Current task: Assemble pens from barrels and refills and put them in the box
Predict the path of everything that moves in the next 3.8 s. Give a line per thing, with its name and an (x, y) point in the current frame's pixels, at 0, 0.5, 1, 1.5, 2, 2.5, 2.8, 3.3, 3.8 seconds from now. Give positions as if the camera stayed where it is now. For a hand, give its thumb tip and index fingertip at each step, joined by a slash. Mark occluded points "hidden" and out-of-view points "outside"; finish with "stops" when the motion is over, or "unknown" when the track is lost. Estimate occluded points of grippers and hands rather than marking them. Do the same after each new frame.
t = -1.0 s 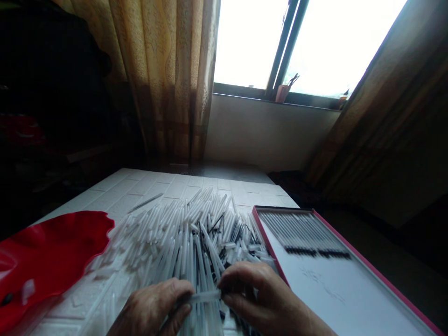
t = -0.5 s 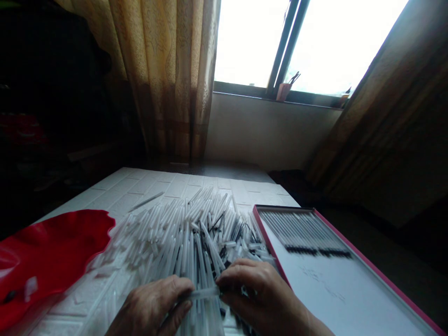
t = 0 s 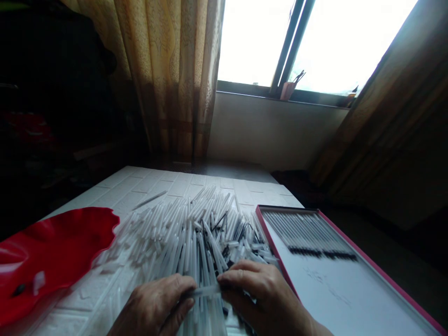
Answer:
right hand: (223, 291)/(212, 286) (221, 288)/(215, 286) (225, 280)/(223, 295) (227, 285)/(219, 287) (226, 286)/(228, 300) (227, 286)/(226, 294) (225, 289)/(226, 297) (226, 288)/(226, 295) (230, 289)/(222, 287)

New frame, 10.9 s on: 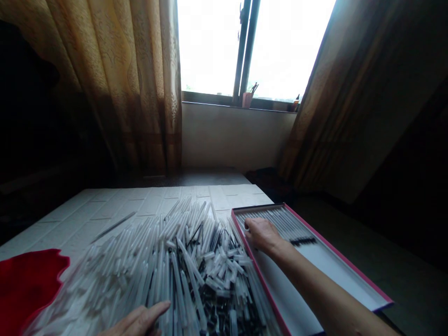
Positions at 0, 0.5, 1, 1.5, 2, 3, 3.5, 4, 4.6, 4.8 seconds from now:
translucent pen barrel: hidden hidden hidden hidden hidden (163, 319) (158, 315) (158, 316) (154, 311) (154, 309)
thin black ink refill: hidden hidden hidden hidden hidden hidden hidden (206, 259) (210, 282) (211, 284)
right hand: (244, 233)/(246, 227) (250, 227)/(253, 232) (211, 282)/(212, 290) (202, 308)/(205, 307) (200, 309)/(201, 306) (200, 300)/(199, 304) (206, 296)/(203, 302) (199, 281)/(205, 284) (216, 295)/(209, 294) (226, 277)/(214, 284)

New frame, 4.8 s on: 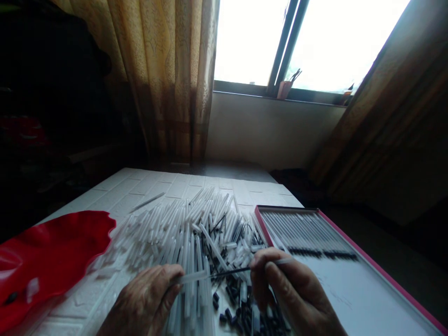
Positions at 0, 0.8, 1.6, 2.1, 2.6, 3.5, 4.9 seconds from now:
translucent pen barrel: (186, 278) (189, 288) (194, 297) (195, 298) (194, 298) (194, 295) (199, 295)
thin black ink refill: (246, 269) (226, 281) hidden hidden hidden hidden hidden
small black pen end cap: hidden hidden hidden hidden (224, 299) (225, 284) (218, 291)
left hand: (179, 293)/(184, 274) (183, 295)/(188, 287) (184, 302)/(191, 297) (185, 302)/(191, 299) (184, 302)/(191, 297) (186, 301)/(190, 298) (183, 305)/(196, 289)
right hand: (266, 266)/(247, 270) (240, 282)/(222, 277) (227, 301)/(221, 309) (230, 323)/(229, 321) (233, 308)/(221, 308) (225, 285)/(227, 284) (219, 288)/(216, 294)

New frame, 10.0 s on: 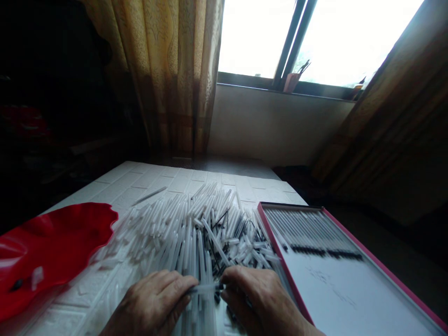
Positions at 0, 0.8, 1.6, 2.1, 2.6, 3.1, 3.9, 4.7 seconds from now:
translucent pen barrel: (200, 288) (200, 290) (201, 292) (203, 270) (203, 315) (249, 251) (239, 241) (273, 243)
small black pen end cap: (222, 287) (221, 288) (225, 286) (240, 275) hidden hidden hidden hidden
left hand: (186, 292)/(198, 283) (187, 296)/(198, 284) (186, 298)/(193, 292) (176, 267)/(175, 261) (192, 315)/(197, 304) (147, 221)/(156, 219) (138, 253)/(147, 240) (150, 249)/(155, 233)
right hand: (226, 288)/(224, 293) (224, 289)/(223, 298) (227, 288)/(226, 295) (243, 278)/(240, 284) (207, 333)/(204, 322) (254, 266)/(245, 257) (245, 254)/(236, 245) (286, 254)/(265, 264)

